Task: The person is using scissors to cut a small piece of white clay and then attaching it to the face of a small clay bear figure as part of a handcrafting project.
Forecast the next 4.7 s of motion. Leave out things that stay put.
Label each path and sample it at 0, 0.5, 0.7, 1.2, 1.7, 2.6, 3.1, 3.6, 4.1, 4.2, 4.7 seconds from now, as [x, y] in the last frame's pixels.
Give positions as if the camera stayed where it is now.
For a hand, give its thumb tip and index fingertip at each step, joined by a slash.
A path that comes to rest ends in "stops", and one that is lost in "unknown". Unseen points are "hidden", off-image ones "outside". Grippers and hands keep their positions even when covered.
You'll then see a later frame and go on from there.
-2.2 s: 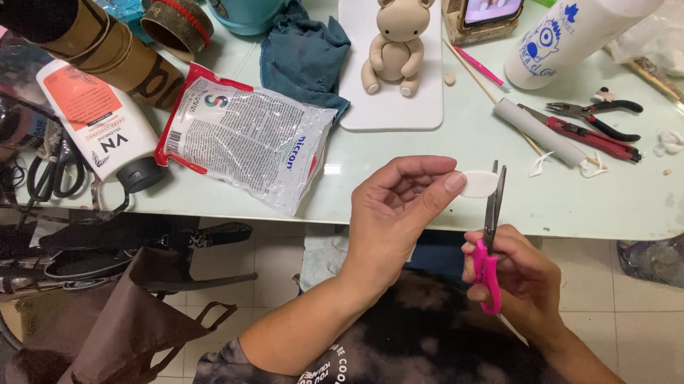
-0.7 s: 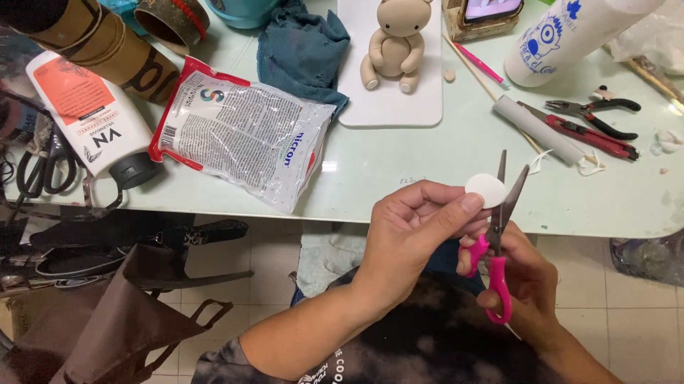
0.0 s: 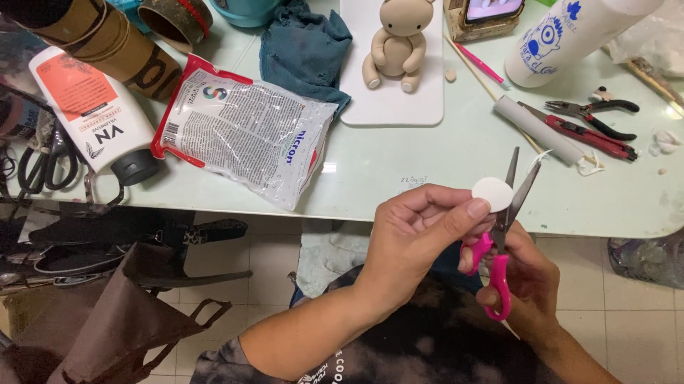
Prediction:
pink-handled scissors: [498, 237] [497, 240] [497, 242] [499, 245] [499, 246] [532, 199] [552, 164] stops
small white clay disc: [492, 194] [489, 195] [488, 196] [490, 199] [491, 198] [475, 189] [481, 202] [474, 216] [487, 221] [491, 220] [495, 215]
left hand: [479, 209]/[478, 209] [472, 208]/[477, 199] [471, 207]/[477, 198] [470, 208]/[477, 194] [472, 204]/[479, 192] [456, 194]/[465, 181] [462, 205]/[470, 199] [472, 217]/[476, 201] [478, 224]/[485, 217] [478, 222]/[485, 215] [482, 220]/[492, 216]
right hand: [482, 293]/[470, 241] [478, 294]/[474, 242] [471, 292]/[476, 238] [472, 296]/[476, 243] [475, 295]/[480, 242] [530, 231]/[550, 189] [483, 244]/[537, 169] [472, 215]/[484, 200] [470, 229]/[491, 198] [471, 235]/[505, 191] [489, 226]/[506, 192]

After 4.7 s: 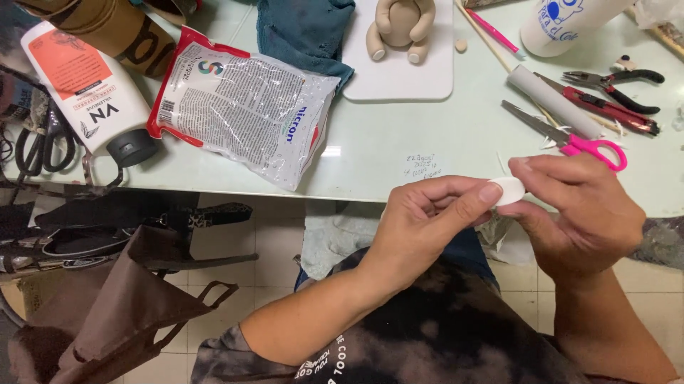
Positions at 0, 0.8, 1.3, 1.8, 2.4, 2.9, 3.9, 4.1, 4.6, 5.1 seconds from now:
small white clay disc: [507, 191] [512, 198] [493, 206] [509, 194] [505, 190] [506, 191] [509, 192] [501, 193] stops
left hand: [492, 195]/[503, 191] [497, 198]/[510, 199] [511, 220]/[510, 214] [502, 197]/[514, 198] [507, 214]/[491, 163] [499, 207]/[497, 177] [494, 207]/[499, 183] [494, 205]/[496, 173] [492, 204]/[476, 160] [491, 208]/[469, 170]
right hand: [499, 203]/[519, 167] [486, 211]/[517, 179] [486, 211]/[504, 182] [486, 210]/[521, 172] [522, 186]/[518, 182] [514, 187]/[522, 179] [517, 185]/[509, 181] stops

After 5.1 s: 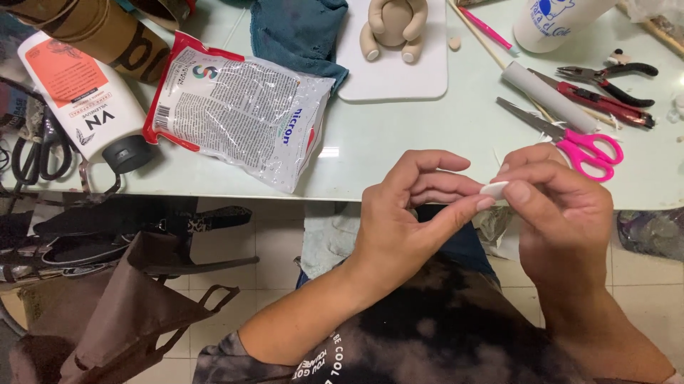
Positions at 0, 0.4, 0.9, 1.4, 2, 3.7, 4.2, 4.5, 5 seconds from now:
small white clay disc: [495, 190] [493, 188] [490, 184] [483, 187] [485, 190] [438, 181] [445, 182] [448, 184] [436, 150]
left hand: [485, 206]/[462, 169] [481, 200]/[462, 167] [476, 200]/[457, 169] [476, 205]/[451, 170] [474, 205]/[450, 168] [440, 183]/[433, 155] [448, 184]/[440, 152] [450, 187]/[444, 155] [441, 159]/[427, 134]
right hand: [510, 185]/[500, 182] [504, 187]/[499, 169] [506, 187]/[497, 160] [493, 190]/[512, 161] [490, 194]/[500, 176] unknown

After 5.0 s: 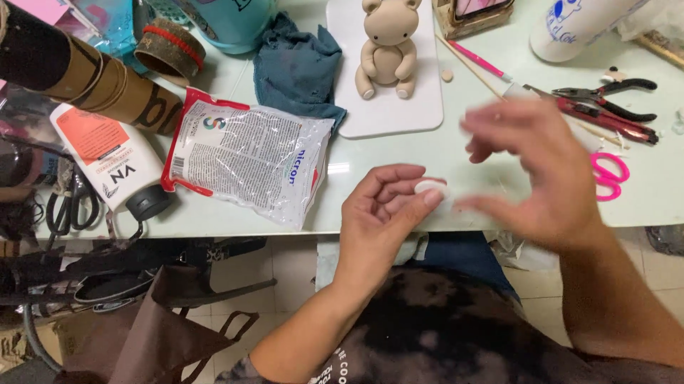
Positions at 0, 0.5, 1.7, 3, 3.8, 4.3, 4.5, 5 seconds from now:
small white clay disc: [431, 189] [479, 113] outside [438, 161] [440, 165] [439, 159] [445, 141] [485, 114]
left hand: [436, 198]/[421, 173] [474, 136]/[456, 102] [472, 186]/[463, 167] [438, 169]/[436, 154] [441, 171]/[439, 158] [436, 166]/[437, 154] [443, 146]/[448, 136] [484, 116]/[488, 108]
right hand: [455, 206]/[463, 126] [483, 110]/[481, 104] outside outside outside outside [487, 119]/[487, 47] [471, 125]/[485, 98]

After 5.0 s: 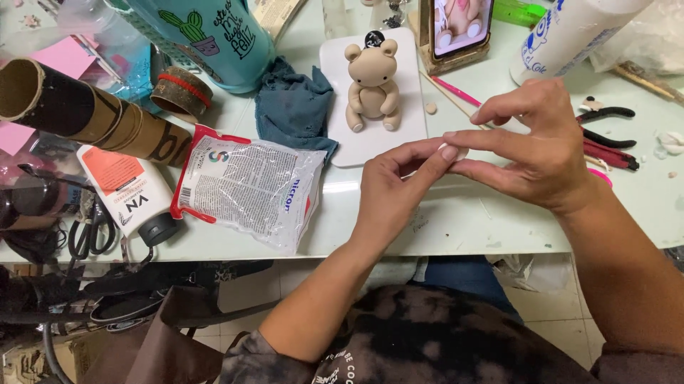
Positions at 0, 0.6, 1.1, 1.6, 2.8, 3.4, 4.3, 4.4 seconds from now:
small white clay disc: [453, 150] [460, 115] [458, 0] [456, 84] [418, 197] [427, 164] [472, 108] [455, 100]
left hand: [449, 153]/[456, 144] [445, 146]/[443, 128] [441, 188]/[435, 174] [413, 164]/[406, 137] [416, 207]/[421, 193] [381, 180]/[380, 158] [376, 119]/[331, 87] [374, 118]/[330, 86]
right hand: [443, 159]/[452, 136] [448, 117]/[470, 88] outside/[479, 17] [440, 85]/[463, 60] [431, 200]/[428, 185] [428, 167]/[431, 149] [470, 103]/[479, 93] [450, 101]/[462, 87]

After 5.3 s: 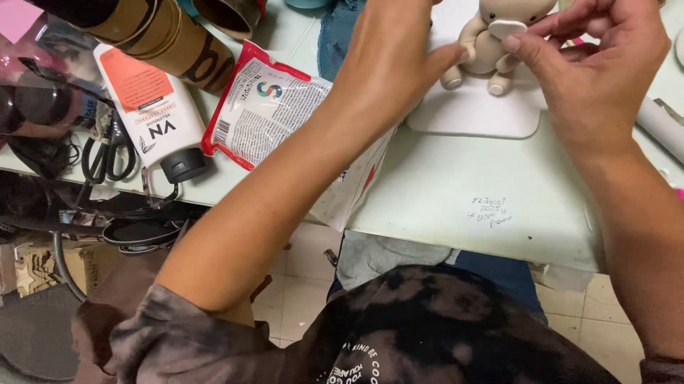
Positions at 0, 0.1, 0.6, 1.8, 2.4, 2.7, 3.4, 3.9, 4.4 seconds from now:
small white clay disc: [507, 30] [507, 29] [510, 25] [510, 25] [511, 24] [510, 23] [511, 25] [512, 24] [517, 46]
right hand: [500, 27]/[560, 18] [502, 25]/[565, 15] [509, 27]/[575, 10] [508, 25]/[579, 15] [505, 26]/[579, 15] [504, 25]/[583, 11] [506, 37]/outside [509, 25]/outside [520, 51]/[544, 40]

